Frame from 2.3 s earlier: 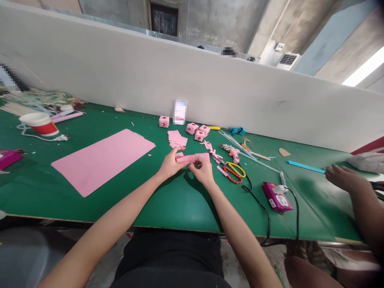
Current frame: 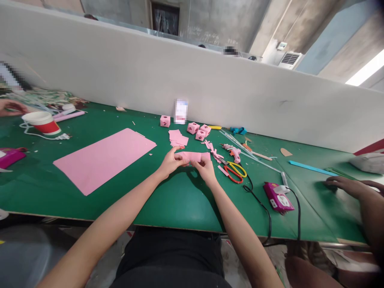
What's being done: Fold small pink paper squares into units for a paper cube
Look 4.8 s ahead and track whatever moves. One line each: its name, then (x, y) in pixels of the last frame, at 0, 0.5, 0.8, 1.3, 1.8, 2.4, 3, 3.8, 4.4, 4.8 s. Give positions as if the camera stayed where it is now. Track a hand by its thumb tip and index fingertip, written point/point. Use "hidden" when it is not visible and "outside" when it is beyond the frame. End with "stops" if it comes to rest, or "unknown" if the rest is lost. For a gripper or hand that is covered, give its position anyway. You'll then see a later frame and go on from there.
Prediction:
left hand: (190, 160)/(185, 148) (188, 163)/(187, 149) (185, 160)/(184, 148) (189, 161)/(185, 147) (181, 154)/(176, 145) unknown

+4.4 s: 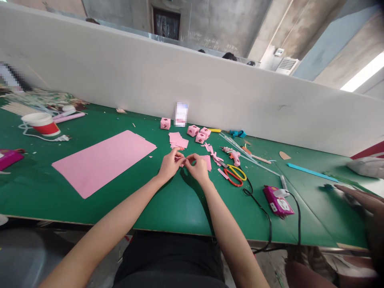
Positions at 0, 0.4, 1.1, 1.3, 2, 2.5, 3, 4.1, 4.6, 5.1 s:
pink paper square: hidden hidden hidden hidden (190, 156) (184, 155) (184, 159) stops
left hand: (185, 158)/(183, 151) (184, 159)/(183, 149) (183, 157)/(180, 148) (183, 158)/(180, 148) (180, 153)/(175, 145) (185, 153)/(179, 146) stops
right hand: (187, 160)/(186, 161) (187, 160)/(187, 161) (186, 159)/(184, 160) (187, 159)/(185, 161) (194, 155)/(194, 152) (188, 155)/(186, 155) (187, 154)/(184, 157) (191, 154)/(189, 156) (187, 156)/(185, 158) (186, 157)/(186, 158)

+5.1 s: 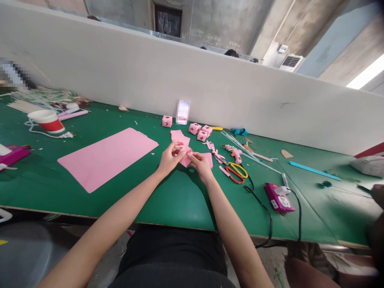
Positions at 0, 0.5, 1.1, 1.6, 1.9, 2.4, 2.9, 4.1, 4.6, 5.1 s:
right hand: (188, 154)/(188, 155) (190, 155)/(193, 157) (188, 156)/(189, 156) (190, 154)/(189, 155) (190, 154)/(189, 157) (189, 154)/(188, 155) (191, 153)/(190, 154) (186, 155)/(186, 160) (184, 157)/(185, 162) (189, 154)/(189, 157)

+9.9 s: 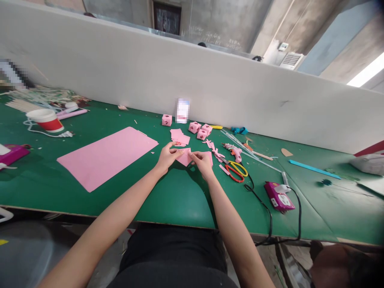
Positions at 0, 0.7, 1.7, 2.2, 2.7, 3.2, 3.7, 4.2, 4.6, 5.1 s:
left hand: (185, 150)/(180, 144) (187, 154)/(182, 146) (185, 155)/(180, 147) (182, 152)/(176, 146) (184, 153)/(178, 146) (185, 152)/(181, 147) (187, 154)/(182, 147) (188, 156)/(183, 148) (187, 158)/(184, 148) (188, 160)/(186, 149)

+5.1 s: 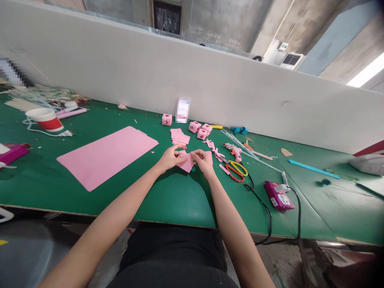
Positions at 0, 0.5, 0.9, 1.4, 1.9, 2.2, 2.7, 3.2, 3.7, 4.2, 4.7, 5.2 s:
pink paper square: (186, 162) (184, 162) (184, 161) (184, 159) (186, 161) (184, 159) (181, 148) (182, 148) (184, 150) (186, 152) stops
left hand: (188, 160)/(186, 149) (187, 158)/(184, 148) (187, 158)/(184, 148) (185, 156)/(182, 147) (186, 159)/(183, 148) (184, 156)/(182, 148) (179, 148)/(176, 143) (183, 152)/(177, 145) (186, 154)/(181, 146) (189, 155)/(185, 147) (187, 155)/(183, 146) (186, 156)/(182, 147)

